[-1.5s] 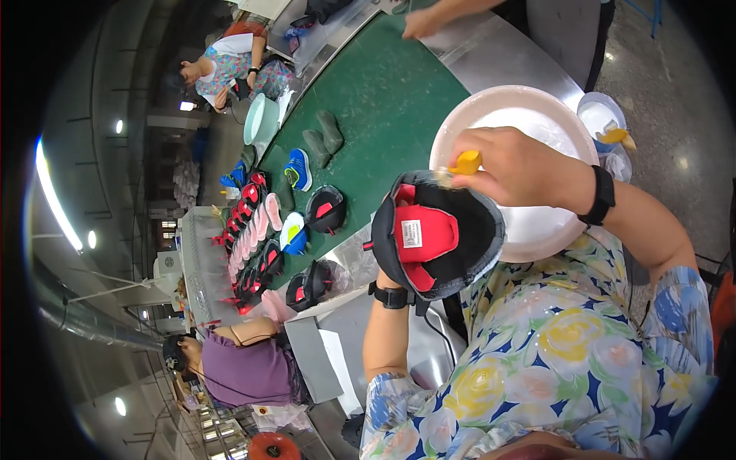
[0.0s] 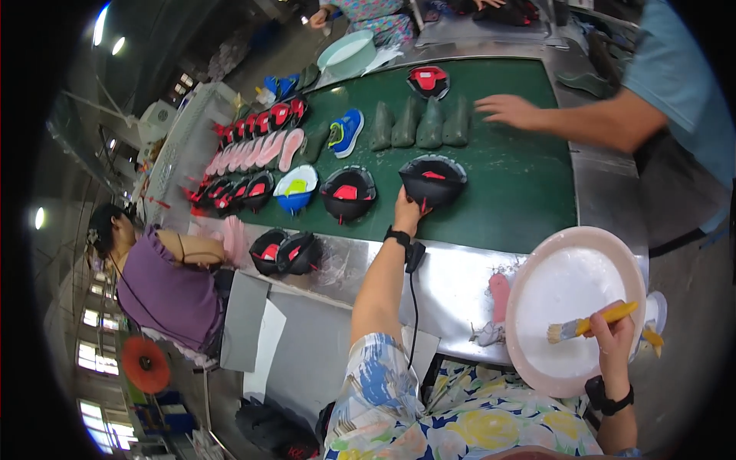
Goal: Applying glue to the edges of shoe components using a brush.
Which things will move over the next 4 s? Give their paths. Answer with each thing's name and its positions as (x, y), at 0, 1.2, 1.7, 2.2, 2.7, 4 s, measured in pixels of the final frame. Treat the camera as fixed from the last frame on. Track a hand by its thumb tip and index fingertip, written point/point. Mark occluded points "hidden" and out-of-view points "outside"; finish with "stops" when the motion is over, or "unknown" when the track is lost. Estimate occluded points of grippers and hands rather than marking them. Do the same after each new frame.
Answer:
yellow-handled glue brush: (591, 322) (601, 333) (624, 300) (603, 308) (611, 321) (555, 321)
black and red shoe upper: (432, 182) (409, 181) (400, 187) stops
black and red shoe upper: hidden hidden hidden (269, 391) (349, 317) (268, 332)
left hand: (421, 198)/(413, 181) (409, 179)/(405, 191) (250, 344)/(221, 347) (280, 389)/(271, 387) (328, 329)/(333, 315) (276, 350)/(261, 333)
right hand: (595, 316)/(598, 317) (604, 326)/(607, 326) (631, 292)/(627, 289) (612, 300)/(612, 301) (620, 317)/(617, 313) (546, 334)/(554, 323)

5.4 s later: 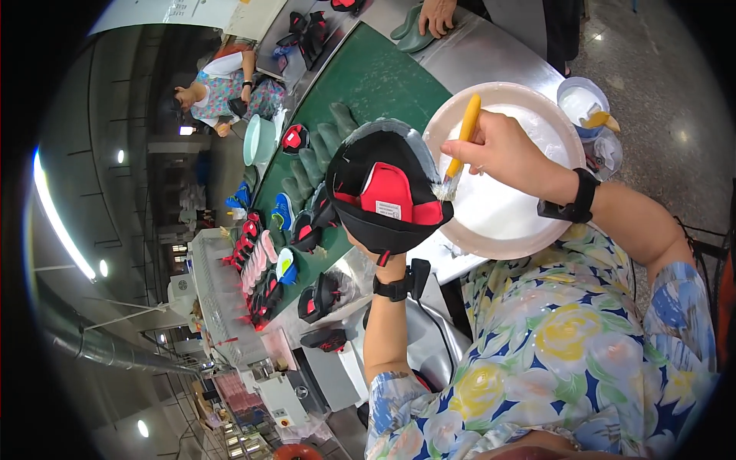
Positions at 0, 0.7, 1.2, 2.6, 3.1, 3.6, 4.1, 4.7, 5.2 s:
yellow-handled glue brush: (461, 147) (444, 194) (455, 171) (502, 167) (493, 171) (508, 154) (456, 117) (472, 149) (450, 212)
black and red shoe upper: (388, 190) (436, 243) (434, 232) (353, 190) (332, 200) stops
black and red shoe upper: (372, 320) (372, 320) (372, 320) (372, 320) (390, 323) (382, 299) (413, 203) (392, 183) (455, 239)
left hand: (365, 213)/(342, 193) (439, 221)/(443, 193) (396, 219)/(422, 199) (353, 200)/(346, 196) (394, 336)/(390, 318) (364, 305)/(360, 292) (395, 219)/(365, 200) (372, 194)/(346, 177) (434, 212)/(446, 194)
right hand: (447, 145)/(460, 143) (446, 213)/(439, 196) (456, 188)/(462, 173) (502, 167)/(498, 161) (492, 176)/(492, 167) (505, 169)/(505, 156) (449, 138)/(460, 120) (462, 146)/(473, 146) (447, 218)/(438, 205)

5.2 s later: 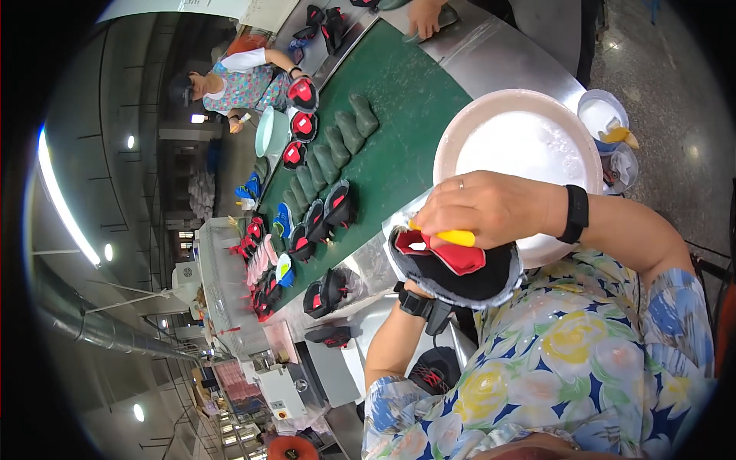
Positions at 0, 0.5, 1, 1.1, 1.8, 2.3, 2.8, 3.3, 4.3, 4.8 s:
yellow-handled glue brush: (446, 235) (464, 183) (477, 183) (469, 217) (532, 158) (513, 175) (519, 176) (522, 191) (504, 148) (510, 153)
black and red shoe upper: (339, 205) (339, 205) (339, 205) (339, 205) (327, 214) (322, 222) stops
black and red shoe upper: (453, 253) (447, 242) (417, 220) (413, 211) (345, 203) stops
black and red shoe upper: (329, 336) (329, 336) (329, 336) (329, 336) (329, 336) (335, 333) (376, 318) (369, 315) (426, 183) (446, 207)
left hand: (435, 224)/(448, 207) (411, 230)/(422, 207) (386, 223)/(382, 208) (385, 215)/(378, 203) (336, 240)/(317, 237) (347, 340)/(338, 344) (381, 339)/(381, 330) (372, 316)/(360, 300) (412, 205)/(385, 192) (402, 200)/(415, 179)
right hand: (442, 240)/(434, 227) (470, 199)/(470, 182) (476, 202)/(472, 185) (468, 220)/(468, 205) (534, 154)/(530, 150) (518, 170)/(514, 166) (515, 176)/(518, 165) (522, 200)/(521, 188) (492, 145)/(504, 147) (508, 169)/(507, 150)

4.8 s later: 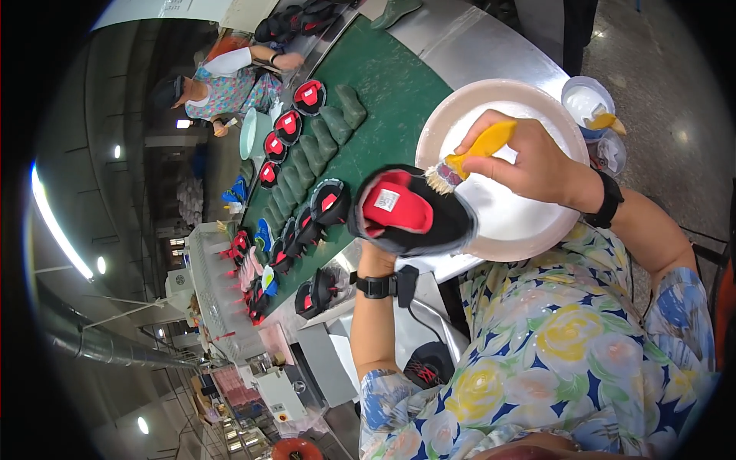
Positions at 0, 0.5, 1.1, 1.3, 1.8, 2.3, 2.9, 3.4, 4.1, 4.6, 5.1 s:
yellow-handled glue brush: (471, 155) (442, 174) (456, 171) (462, 178) (515, 144) (529, 131) (498, 161) (484, 175) (452, 121) (477, 119) (479, 129)
black and red shoe upper: (413, 212) (435, 235) (421, 226) (396, 214) (352, 185) (337, 189) stops
black and red shoe upper: (429, 365) (429, 365) (429, 365) (429, 365) (429, 365) (429, 365) (429, 365) (404, 336) (408, 227) (397, 175) (411, 202)
left hand: (372, 205)/(384, 183) (407, 210)/(413, 191) (389, 237)/(381, 220) (383, 229)/(371, 215) (359, 197)/(341, 188) (327, 297)/(315, 292) (415, 400)/(395, 394) (406, 350)/(400, 338) (380, 221)/(366, 191) (414, 178)/(392, 152) (380, 190)/(383, 169)
right hand: (470, 172)/(469, 153) (440, 192)/(441, 175) (459, 187)/(455, 171) (462, 198)/(461, 180) (517, 144)/(513, 135) (535, 119)/(527, 113) (502, 150)/(492, 148) (480, 184)/(484, 174) (455, 136)/(454, 118) (465, 117)/(477, 114) (473, 143)/(476, 124)

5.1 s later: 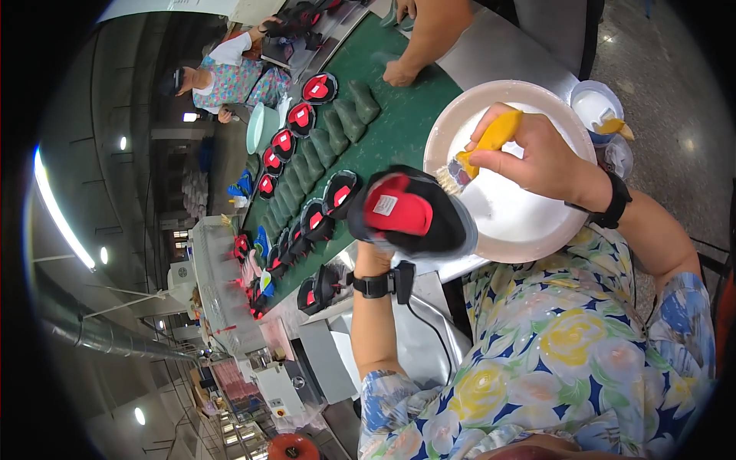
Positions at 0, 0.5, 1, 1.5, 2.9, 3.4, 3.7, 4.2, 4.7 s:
yellow-handled glue brush: (480, 151) (451, 190) (447, 175) (467, 165) (506, 171) (479, 184) (489, 185) (510, 138) (459, 121)
black and red shoe upper: (413, 214) (440, 246) (443, 234) (409, 219) (345, 183) stops
black and red shoe upper: hidden hidden hidden hidden (387, 390) (371, 332) (414, 319) (391, 308) (431, 195)
left hand: (382, 203)/(386, 181) (422, 216)/(437, 199) (406, 230)/(402, 206) (388, 232)/(375, 215) (400, 383)/(390, 390) (366, 353)/(357, 339) (405, 329)/(401, 306) (382, 313)/(378, 297) (385, 214)/(371, 193)
right hand: (473, 165)/(477, 145) (452, 205)/(450, 189) (455, 188)/(454, 170) (465, 181)/(467, 165) (509, 161)/(502, 159) (477, 189)/(480, 177) (487, 195)/(490, 182) (507, 152)/(508, 137) (458, 142)/(465, 127)

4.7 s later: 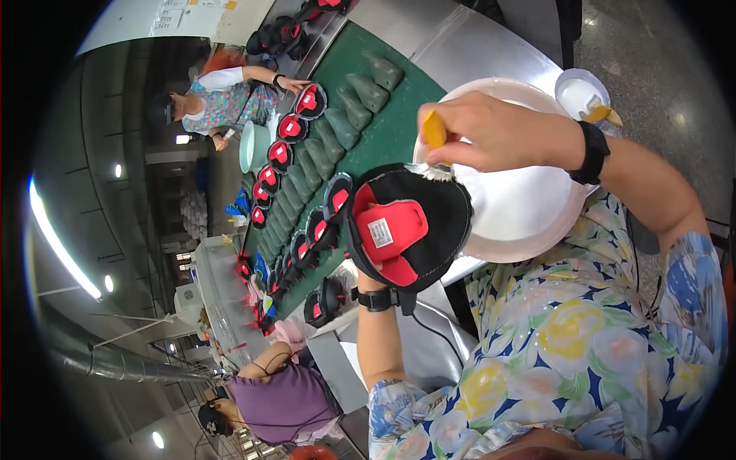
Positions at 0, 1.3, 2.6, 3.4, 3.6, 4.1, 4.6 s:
yellow-handled glue brush: (435, 143) (435, 218) (511, 145) (493, 182) (505, 182) (516, 184) (474, 195)
black and red shoe upper: (408, 227) (443, 253) (350, 190) (349, 204) stops
black and red shoe upper: hidden hidden hidden (424, 421) (389, 374) (382, 300) (380, 292)
left hand: (375, 235)/(360, 215) (432, 218)/(435, 194) (358, 202)/(344, 194) (435, 436)/(423, 419) (400, 369)/(396, 377) (385, 329)/(388, 320) (400, 313)/(392, 298)
right hand: (435, 165)/(441, 148) (435, 229)/(431, 216) (513, 146)/(512, 138) (489, 162)/(490, 152) (505, 172)/(500, 168) (517, 178)/(513, 171) (476, 210)/(475, 196)

